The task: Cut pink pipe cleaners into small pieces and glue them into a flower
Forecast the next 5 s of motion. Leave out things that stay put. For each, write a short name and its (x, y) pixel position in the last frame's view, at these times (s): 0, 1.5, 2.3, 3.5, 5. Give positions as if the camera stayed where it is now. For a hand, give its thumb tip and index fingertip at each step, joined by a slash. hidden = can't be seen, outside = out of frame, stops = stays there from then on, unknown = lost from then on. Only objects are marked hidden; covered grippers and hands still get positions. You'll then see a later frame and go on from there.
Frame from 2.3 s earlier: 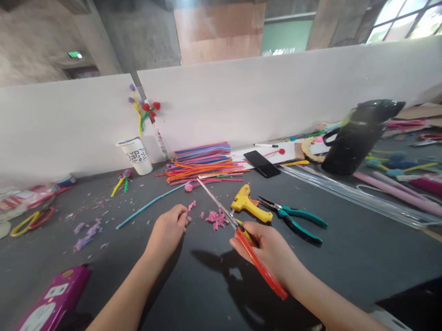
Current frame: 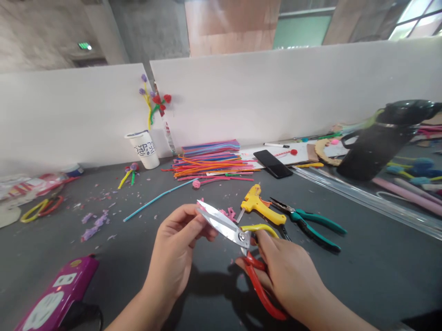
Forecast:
red and yellow handled scissors: (244, 243) (257, 229) (250, 244) (247, 243) (254, 244)
small pink pipe cleaner piece: (201, 208) (244, 250) (208, 212) (203, 210) (210, 212)
left hand: (205, 214)/(206, 215) (249, 252)/(251, 262) (213, 218)/(212, 218) (211, 216)/(211, 220) (215, 216)/(214, 219)
right hand: (237, 255)/(254, 250) (243, 245)/(246, 248) (244, 269)/(262, 259) (241, 259)/(257, 258) (245, 258)/(263, 255)

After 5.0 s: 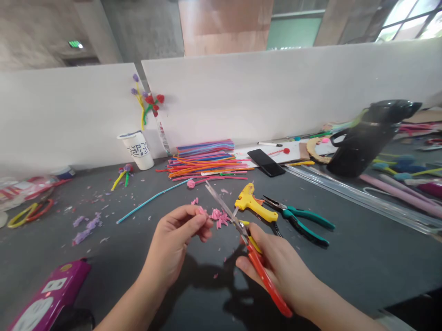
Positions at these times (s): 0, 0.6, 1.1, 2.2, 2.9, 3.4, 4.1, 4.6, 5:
red and yellow handled scissors: (246, 241) (239, 241) (239, 240) (247, 231) (242, 242) (239, 240) (241, 238) (251, 233) (252, 226)
small pink pipe cleaner piece: (202, 211) (196, 208) (195, 208) (237, 251) (199, 210) (195, 209) (195, 208) (209, 217) (205, 211)
left hand: (207, 215)/(206, 218) (203, 215)/(202, 219) (202, 214)/(201, 221) (236, 253)/(241, 258) (204, 216)/(203, 218) (203, 215)/(203, 217) (202, 214)/(201, 217) (211, 220)/(211, 227) (201, 213)/(205, 211)
right hand: (237, 256)/(255, 252) (233, 257)/(248, 251) (238, 252)/(248, 250) (239, 249)/(242, 250) (237, 262)/(252, 253) (232, 257)/(247, 249) (239, 248)/(255, 253) (239, 240)/(259, 246) (239, 235)/(266, 241)

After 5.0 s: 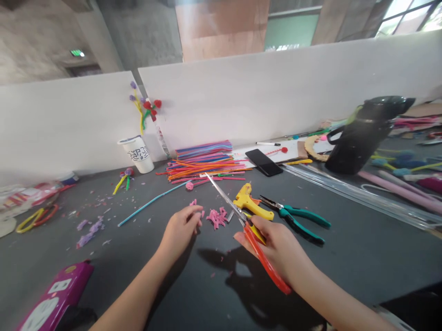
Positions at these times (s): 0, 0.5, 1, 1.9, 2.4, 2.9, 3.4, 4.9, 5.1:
red and yellow handled scissors: (247, 225) (246, 227) (237, 234) (235, 239) (236, 238) (235, 240) (233, 240) (238, 232) (240, 233)
small pink pipe cleaner piece: hidden (194, 217) (205, 218) (190, 210) (190, 210) (190, 209) (189, 208) (228, 251) (206, 219)
left hand: (199, 214)/(203, 212) (199, 220)/(200, 226) (211, 221)/(211, 226) (193, 214)/(194, 215) (193, 212)/(193, 215) (192, 213)/(193, 217) (191, 212)/(192, 217) (229, 253)/(228, 253) (211, 223)/(209, 226)
right hand: (235, 235)/(260, 240) (236, 237)/(259, 242) (229, 249)/(250, 253) (229, 254)/(242, 243) (228, 253)/(243, 243) (227, 253)/(241, 244) (225, 255)/(243, 251) (231, 249)/(243, 250) (230, 249)/(250, 248)

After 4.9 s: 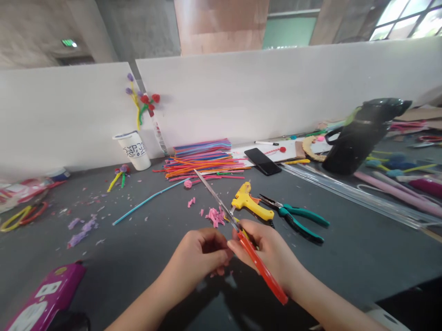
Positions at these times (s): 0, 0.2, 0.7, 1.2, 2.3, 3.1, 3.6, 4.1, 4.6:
red and yellow handled scissors: (239, 232) (241, 232) (231, 240) (231, 238) (239, 238) (255, 222) (245, 225) (238, 231) (237, 238)
small pink pipe cleaner piece: (229, 251) (207, 217) (191, 208) (191, 208) (195, 208) (227, 238) (235, 253) (215, 232) (196, 211)
left hand: (230, 253)/(229, 253) (212, 222)/(210, 225) (195, 214)/(194, 214) (193, 213)/(193, 217) (197, 211)/(198, 217) (228, 239)/(226, 251) (238, 255)/(236, 263) (232, 255)/(233, 256) (200, 214)/(197, 219)
right hand: (232, 248)/(245, 249) (231, 249)/(252, 248) (224, 257)/(240, 251) (226, 254)/(241, 249) (231, 251)/(246, 248) (238, 233)/(239, 242) (232, 243)/(236, 248) (231, 245)/(237, 250) (232, 257)/(247, 252)

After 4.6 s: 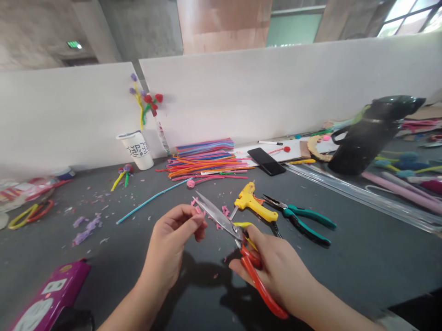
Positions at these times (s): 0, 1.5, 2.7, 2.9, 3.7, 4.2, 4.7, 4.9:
red and yellow handled scissors: (240, 239) (236, 239) (243, 230) (247, 229) (254, 231) (242, 237) (243, 236) (240, 240)
small pink pipe cleaner piece: (200, 211) (192, 208) (230, 245) (236, 250) (230, 237) (234, 254) (208, 217) (197, 208)
left hand: (203, 214)/(201, 219) (196, 213)/(197, 214) (238, 256)/(240, 256) (235, 255)/(236, 257) (230, 236)/(228, 244) (232, 257)/(235, 261) (213, 223)/(212, 227) (200, 215)/(197, 218)
right hand: (236, 259)/(251, 254) (228, 255)/(246, 253) (238, 249)/(243, 251) (240, 247)/(244, 248) (238, 241)/(246, 249) (241, 254)/(249, 255) (233, 255)/(254, 251) (232, 261)/(249, 253)

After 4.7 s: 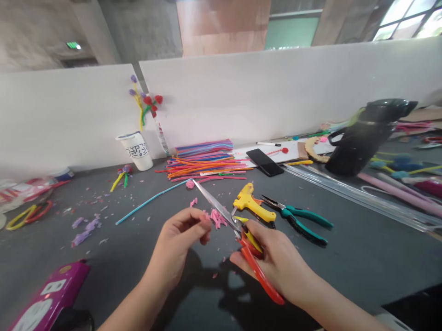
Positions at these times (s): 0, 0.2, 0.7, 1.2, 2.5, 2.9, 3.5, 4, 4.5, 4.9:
small pink pipe cleaner piece: (207, 217) (196, 209) (192, 209) (191, 207) hidden (216, 223) (192, 210) stops
left hand: (212, 223)/(211, 226) (199, 215)/(197, 218) (195, 213)/(195, 215) (194, 212)/(195, 214) (237, 255)/(239, 256) (219, 229)/(217, 231) (198, 215)/(198, 218) stops
right hand: (232, 255)/(252, 251) (230, 261)/(248, 253) (229, 250)/(242, 246) (227, 252)/(244, 249) (237, 250)/(242, 249) (231, 251)/(251, 247) (231, 256)/(244, 244) (231, 253)/(246, 246) (232, 251)/(248, 249) (237, 251)/(251, 251)

